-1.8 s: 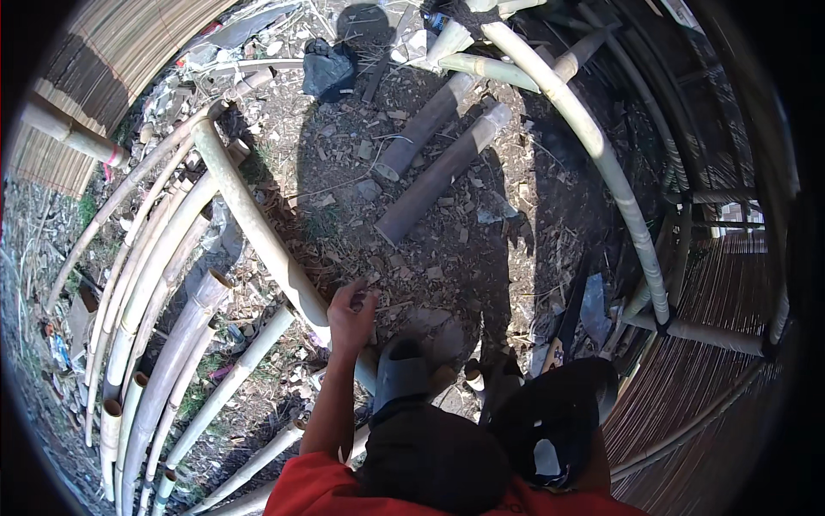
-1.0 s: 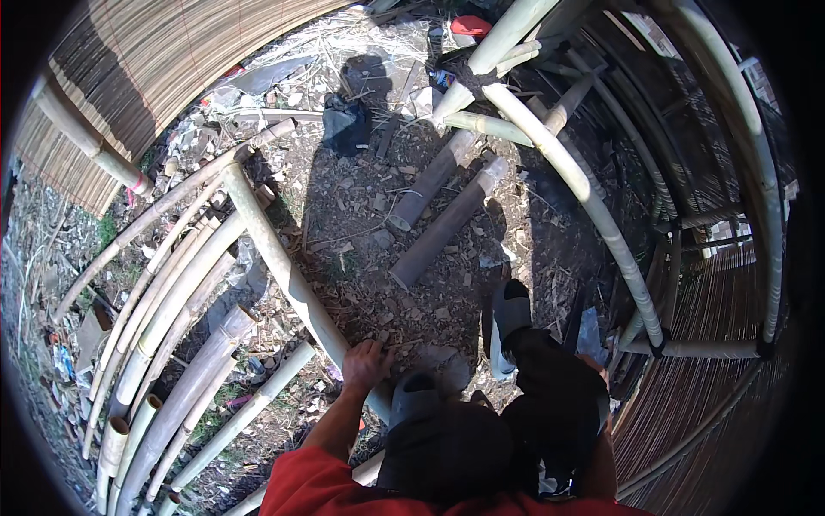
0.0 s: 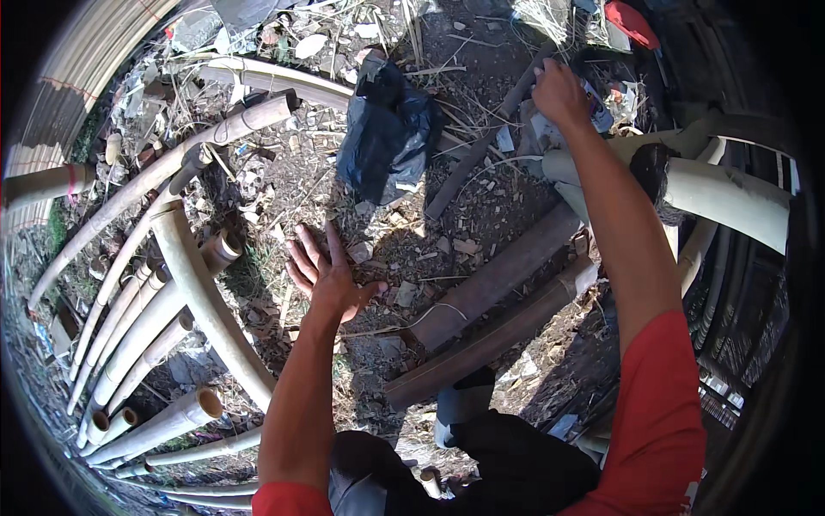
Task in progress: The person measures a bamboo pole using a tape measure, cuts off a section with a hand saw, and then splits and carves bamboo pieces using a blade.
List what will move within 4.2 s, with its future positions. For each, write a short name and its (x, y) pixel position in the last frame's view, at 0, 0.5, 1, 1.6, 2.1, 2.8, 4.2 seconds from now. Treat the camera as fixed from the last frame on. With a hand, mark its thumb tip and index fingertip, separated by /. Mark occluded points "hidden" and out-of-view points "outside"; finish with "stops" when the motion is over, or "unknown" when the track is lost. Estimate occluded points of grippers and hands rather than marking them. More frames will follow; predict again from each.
dark brown bamboo section: (500, 335) (500, 335) (500, 335) (500, 335) (473, 345) outside outside
machete with dark handle: hidden (576, 40) (631, 131) (655, 439) (558, 463) (376, 462) (422, 390)
right hand: (538, 70)/(546, 68) (562, 64)/(579, 64) (525, 26)/(546, 43) (565, 504)/(620, 488) (506, 505)/(516, 502) (414, 479)/(421, 466) (436, 419)/(433, 423)

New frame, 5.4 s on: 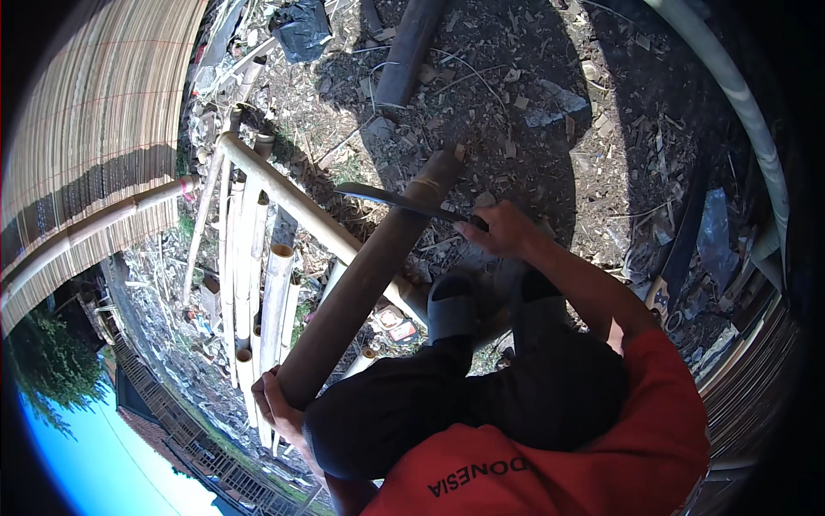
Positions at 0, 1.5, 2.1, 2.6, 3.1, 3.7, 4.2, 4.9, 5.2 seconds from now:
dark brown bamboo section: (367, 275) (373, 269) (377, 282) (358, 294) (346, 278) (352, 267) (351, 269) (359, 275) (364, 272)
machete with dark handle: (412, 205) (439, 172) (455, 182) (449, 179) (374, 219) (380, 210) (380, 205) (415, 167) (402, 172)
left hand: (277, 387)/(278, 375) (307, 391)/(288, 377) (280, 394)/(271, 361) (329, 427)/(290, 398) (266, 390)/(271, 382) (274, 392)/(275, 386) (277, 392)/(291, 381) (287, 392)/(284, 383) (299, 399)/(290, 389)
right hand: (460, 212)/(485, 219) (480, 196)/(499, 204) (491, 223)/(506, 225) (485, 218)/(504, 227) (427, 237)/(456, 242) (432, 229)/(460, 233) (426, 225)/(450, 226) (437, 209)/(462, 224) (433, 208)/(461, 215)

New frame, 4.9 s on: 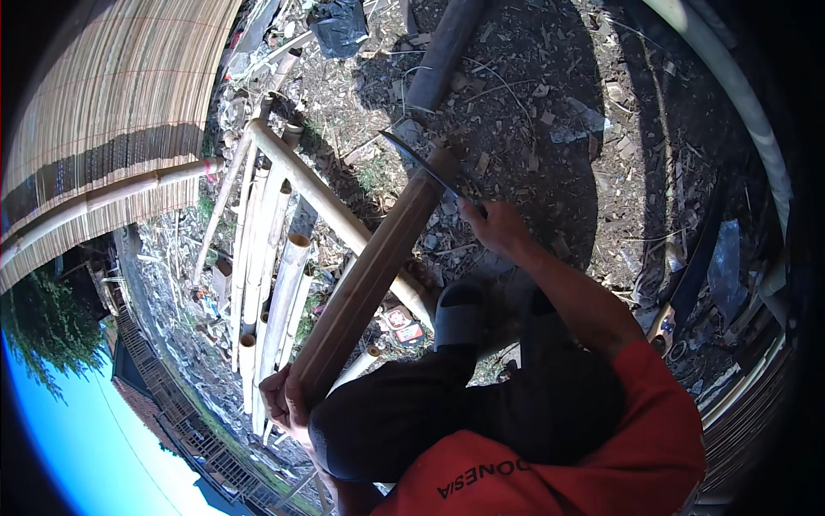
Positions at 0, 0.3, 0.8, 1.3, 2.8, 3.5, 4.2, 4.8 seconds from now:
dark brown bamboo section: (371, 271) (379, 267) (376, 269) (376, 266) (380, 271) (376, 273) (388, 270) (395, 271)
machete with dark handle: (436, 173) (422, 177) (392, 226) (415, 191) (431, 194) (448, 178) (459, 156) (464, 156)
left hand: (286, 380)/(284, 372) (298, 389)/(290, 378) (290, 383)/(289, 377) (284, 373)/(285, 370) (282, 397)/(267, 359) (238, 384)/(242, 346) (245, 377)/(247, 352) (259, 387)/(258, 360)
right hand: (454, 216)/(476, 234) (450, 214)/(476, 224) (440, 246)/(469, 245) (451, 216)/(475, 226) (469, 227)/(495, 239) (478, 205)/(506, 218) (485, 198)/(508, 218) (491, 195)/(517, 214)

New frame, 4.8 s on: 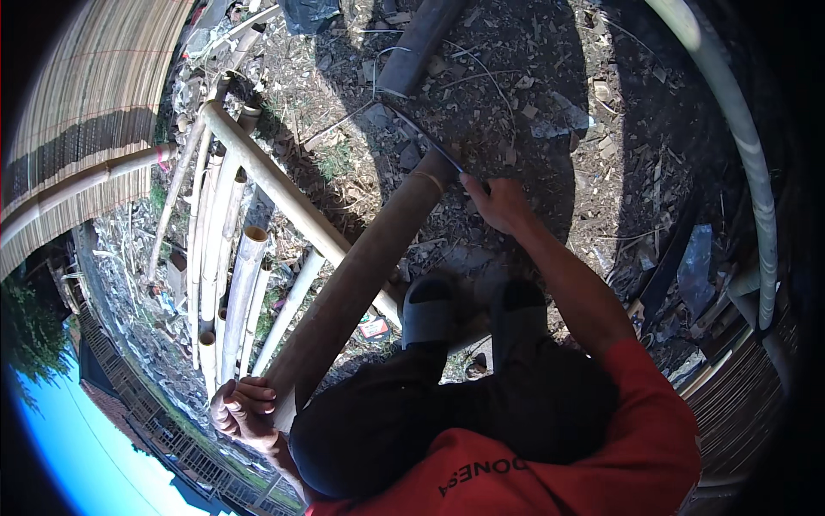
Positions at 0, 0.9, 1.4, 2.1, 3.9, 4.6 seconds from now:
dark brown bamboo section: (363, 273) (358, 270) (338, 274) (374, 267) (355, 273) (396, 232)
machete with dark handle: (436, 147) (419, 183) (403, 178) (456, 151) (449, 190) (623, 248)
left hand: (229, 409)/(223, 379) (226, 431)/(236, 401) (226, 462)/(233, 423) (224, 458)/(224, 415) (158, 419)/(174, 384) (319, 269)/(295, 253)
right hand: (464, 190)/(488, 209) (459, 211)/(482, 228) (462, 204)/(482, 219) (477, 188)/(495, 212) (479, 228)/(495, 240) (601, 277)/(618, 286)

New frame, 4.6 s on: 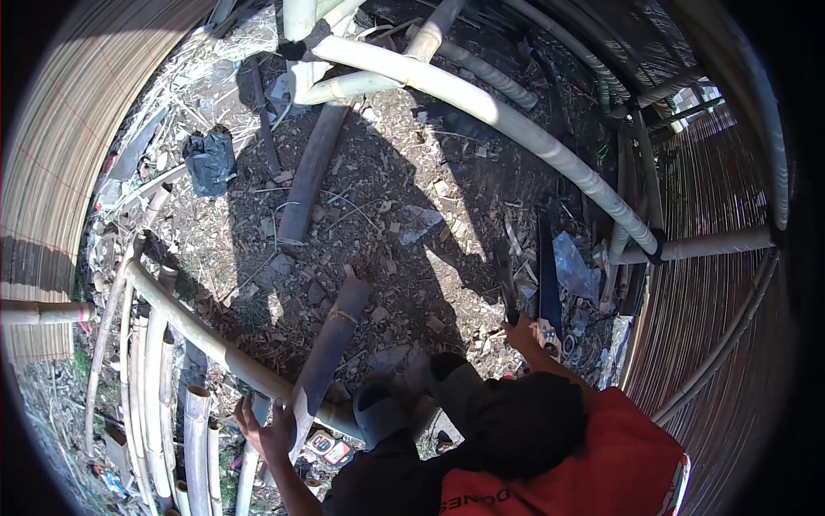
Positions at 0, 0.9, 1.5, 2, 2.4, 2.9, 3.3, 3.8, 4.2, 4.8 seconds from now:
dark brown bamboo section: (327, 355) (321, 338) (305, 351) (318, 343) (300, 369) (297, 358) stops
left hand: (273, 405)/(246, 396) (356, 387)/(333, 373) (328, 369)/(310, 367) (324, 375)/(295, 372) (320, 374)/(296, 370) (235, 385)/(232, 380) (250, 398)/(250, 395) (247, 382)/(247, 377) (202, 434)/(196, 427) (141, 458)/(137, 455)
right hand: (504, 322)/(522, 320) (494, 350)/(509, 341) (492, 344)/(501, 334) (484, 340)/(490, 335) (497, 331)/(492, 330) (475, 327)/(481, 325) (470, 323)/(478, 316) (471, 332)/(480, 324) (545, 296)/(553, 308) (619, 290)/(635, 289)

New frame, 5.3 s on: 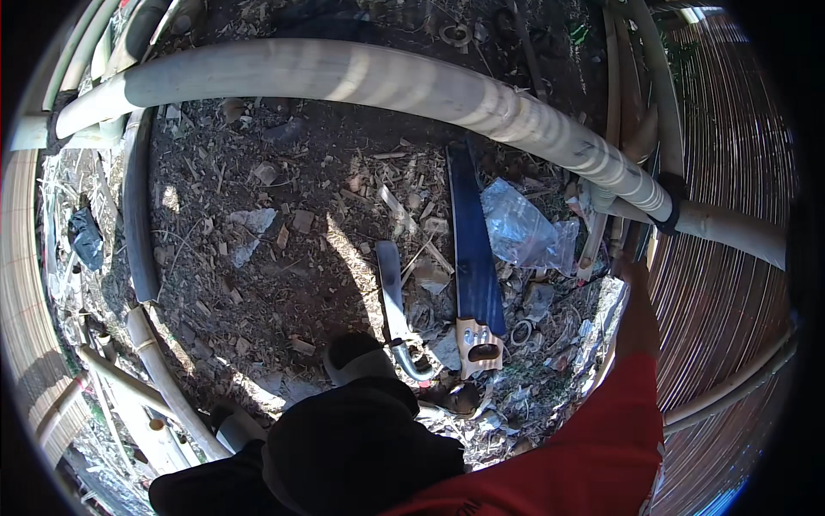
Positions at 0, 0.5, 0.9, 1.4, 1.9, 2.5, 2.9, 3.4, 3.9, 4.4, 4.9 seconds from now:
dark brown bamboo section: (168, 384) (168, 384) (168, 384) (168, 384) (168, 384) (168, 384) (168, 384) (182, 388) (152, 513) (119, 472) (145, 467)
machete with dark handle: (394, 310) (394, 310) (394, 310) (394, 310) (394, 310) (394, 310) (394, 310) (394, 310) (394, 310) (394, 310) (407, 289)
worn green wooden plank: (637, 235) (629, 239) (637, 245) (616, 261) (569, 350) (577, 315) (608, 283) (322, 247) (246, 281) (253, 269) (253, 269)
right hand: (619, 250)/(644, 256) (622, 264)/(648, 262) (623, 261)/(644, 263) (615, 322)/(631, 320) (500, 442)/(529, 439) (538, 320)/(553, 306) (574, 304)/(593, 269) (421, 293)/(379, 252) (263, 295)/(219, 296) (426, 311)/(444, 291) (445, 318)/(463, 305)

